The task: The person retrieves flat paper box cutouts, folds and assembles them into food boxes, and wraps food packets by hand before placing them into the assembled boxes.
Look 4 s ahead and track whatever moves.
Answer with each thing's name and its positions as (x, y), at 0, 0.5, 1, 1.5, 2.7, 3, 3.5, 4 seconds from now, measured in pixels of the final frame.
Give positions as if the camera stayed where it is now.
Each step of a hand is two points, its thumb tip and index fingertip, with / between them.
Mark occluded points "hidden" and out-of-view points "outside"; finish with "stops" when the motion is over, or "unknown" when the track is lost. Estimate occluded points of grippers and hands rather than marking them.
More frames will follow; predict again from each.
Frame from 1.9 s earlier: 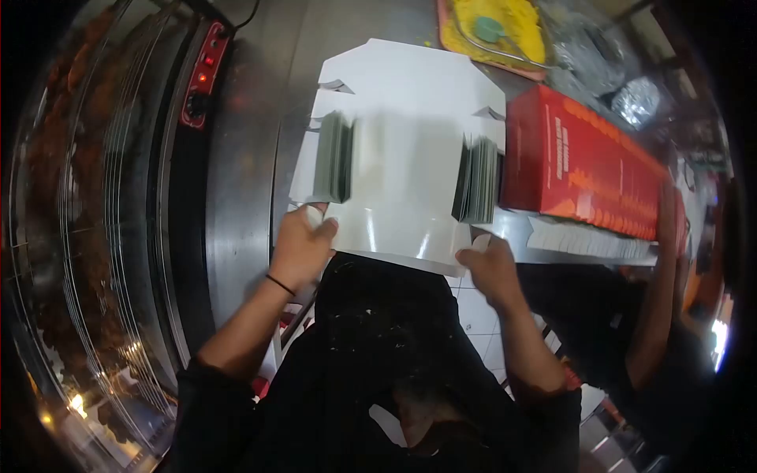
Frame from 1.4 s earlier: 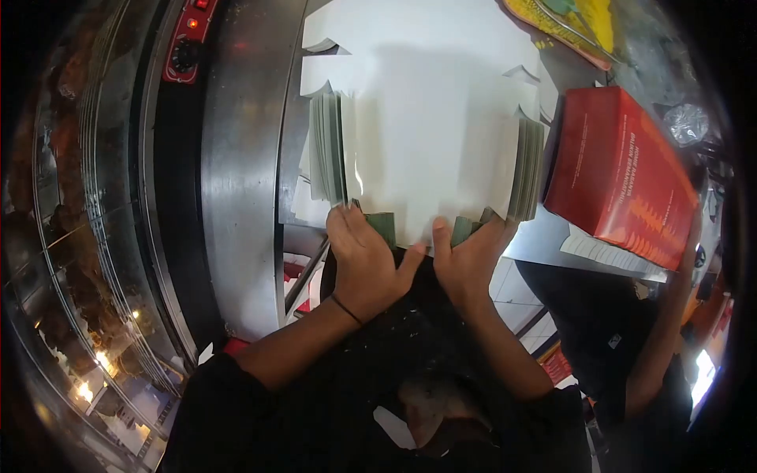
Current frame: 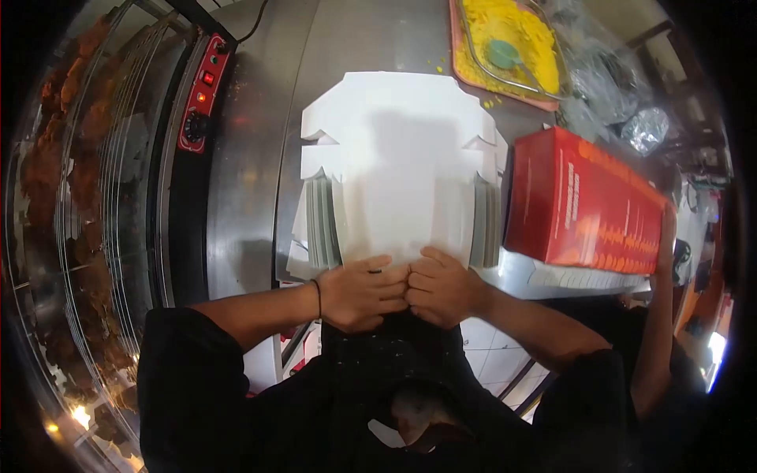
stack of flat paper box cutouts: (403, 177) (399, 176) (419, 238) (405, 210) (372, 205) (406, 176) (395, 194) (414, 203)
left hand: (381, 319)/(402, 301) (377, 313)/(380, 297) (292, 205)/(266, 179) (338, 169)/(322, 163) (319, 188)/(319, 178) (346, 173)/(348, 170) (364, 171)/(342, 173) (387, 137)/(322, 163)
right hand: (418, 309)/(416, 298) (406, 297)/(408, 281) (487, 265)/(504, 239) (494, 200)/(495, 193) (439, 186)/(435, 184) (442, 161)/(453, 163) (416, 156)/(462, 162) (431, 153)/(465, 160)

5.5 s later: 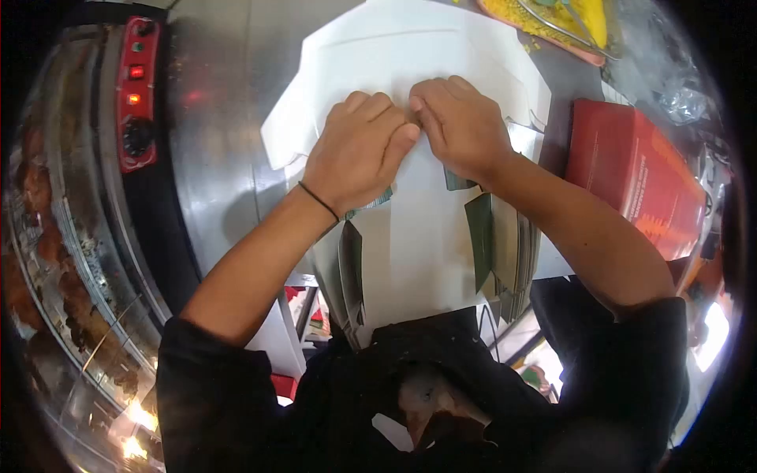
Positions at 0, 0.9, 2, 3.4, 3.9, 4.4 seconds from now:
stack of flat paper box cutouts: (416, 171) (475, 265) (480, 268) (460, 210) (418, 212) (440, 257)
left hand: (413, 131)/(399, 133) (400, 90)/(352, 48) (312, 240)/(318, 205) (305, 207)/(316, 190) (317, 220)/(320, 186) (308, 222)/(315, 195)
right hand: (419, 104)/(422, 102) (472, 312)/(457, 303) (546, 196)/(548, 185) (519, 143)/(523, 113) (526, 135)/(531, 117) (559, 164)/(581, 128)

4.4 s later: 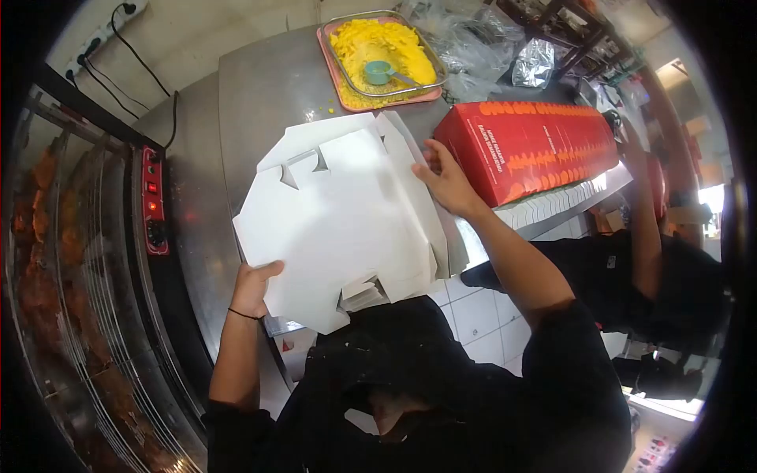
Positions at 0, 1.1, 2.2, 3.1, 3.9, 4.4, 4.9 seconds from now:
stack of flat paper box cutouts: (341, 225) (333, 200) (377, 209) (390, 213) (362, 157) stops
red and green paper food box: hidden hidden hidden hidden (324, 260) (516, 402) (552, 434)
left hand: (280, 262)/(283, 250) (398, 153)/(379, 137) (369, 162)/(338, 145) (411, 167)/(380, 140) (364, 433)/(340, 408) (450, 448)/(446, 433) (533, 453)/(551, 450)
right hand: (415, 166)/(424, 140) (351, 258)/(332, 219) (373, 262)/(355, 220) (469, 136)/(452, 117) (414, 242)/(406, 232) (502, 447)/(499, 451) (531, 452)/(529, 446)

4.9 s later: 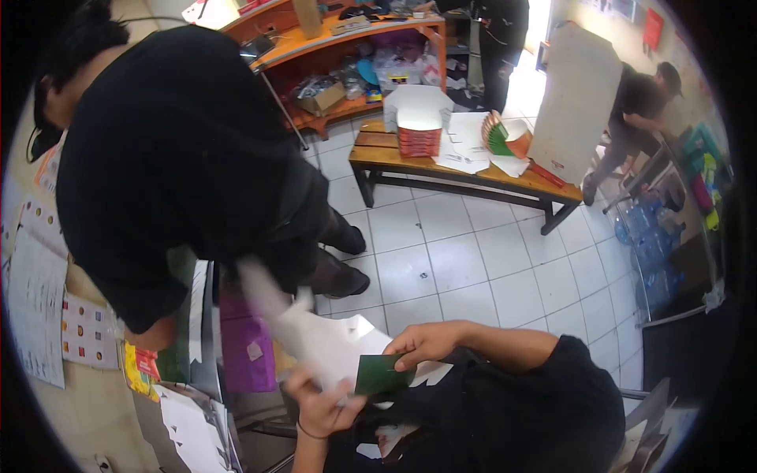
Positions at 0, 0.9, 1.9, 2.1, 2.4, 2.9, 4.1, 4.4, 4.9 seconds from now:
red and green paper food box: (343, 352) (426, 202) (357, 78) (348, 60) (349, 58) (334, 73) (442, 194) (459, 232) (473, 269)
left hand: (357, 396)/(343, 378) (412, 207)/(408, 196) (352, 96)/(345, 103) (347, 72)/(346, 80) (354, 67)/(353, 73) (327, 81)/(330, 86) (439, 194)/(429, 198) (480, 229)/(478, 239) (482, 271)/(484, 272)
right hand: (397, 372)/(382, 373) (426, 214)/(416, 212) (384, 63)/(378, 74) (380, 59)/(375, 58) (370, 57)/(370, 54) (377, 64)/(371, 54) (437, 183)/(440, 185) (459, 210)/(459, 221) (476, 247)/(462, 256)

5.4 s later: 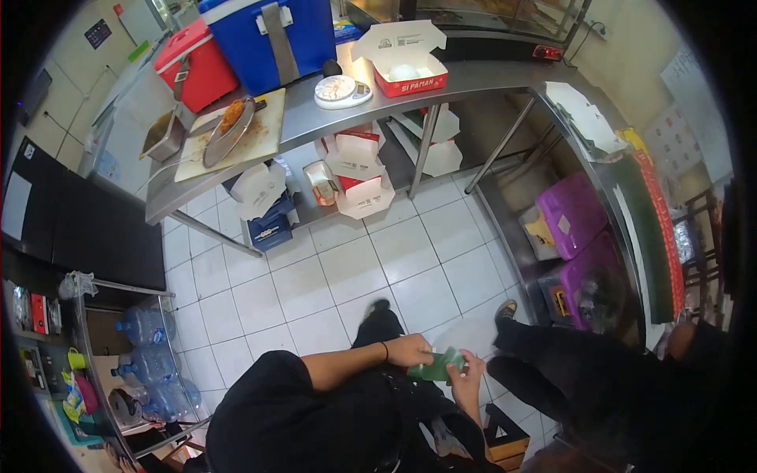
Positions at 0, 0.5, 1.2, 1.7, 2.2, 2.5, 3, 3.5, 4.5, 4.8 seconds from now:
red and green paper food box: (447, 357) (435, 254) (454, 251) (458, 246) (486, 264) (524, 286) (528, 458) outside outside outside
white kitchen scale: (342, 91) (342, 91) (312, 69) (336, 65) (336, 98) stops
left hand: (430, 362)/(420, 366) (410, 219)/(418, 209) (330, 63)/(328, 63) (333, 63)/(331, 52) (365, 68)/(354, 56) (590, 98)/(577, 99) unknown
right hand: (449, 366)/(460, 354) (414, 282)/(439, 265) (435, 283)/(469, 273) (433, 273)/(467, 268) (454, 293)/(485, 288) (492, 318)/(522, 310) (486, 464)/outside outside outside outside

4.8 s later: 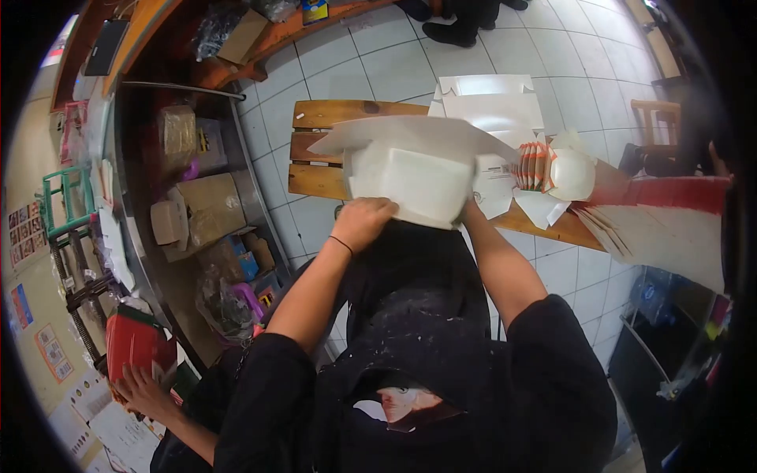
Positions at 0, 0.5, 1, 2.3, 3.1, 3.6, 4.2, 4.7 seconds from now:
red and green paper food box: (408, 177) (385, 170) (379, 180) (386, 169) (372, 158) stops
left hand: (384, 216)/(391, 210) (345, 187)/(324, 175) (344, 178)/(321, 166) (407, 157)/(391, 145) (377, 344)/(371, 336) (313, 460)/(313, 458) (282, 462)/(276, 460) (283, 460)/(277, 457)
right hand: (437, 179)/(438, 166) (437, 181)/(435, 166) (436, 184)/(435, 170) (431, 160)/(431, 156) (369, 247)/(366, 235) (339, 381)/(336, 375) (381, 400)/(379, 389) (448, 397)/(454, 386)

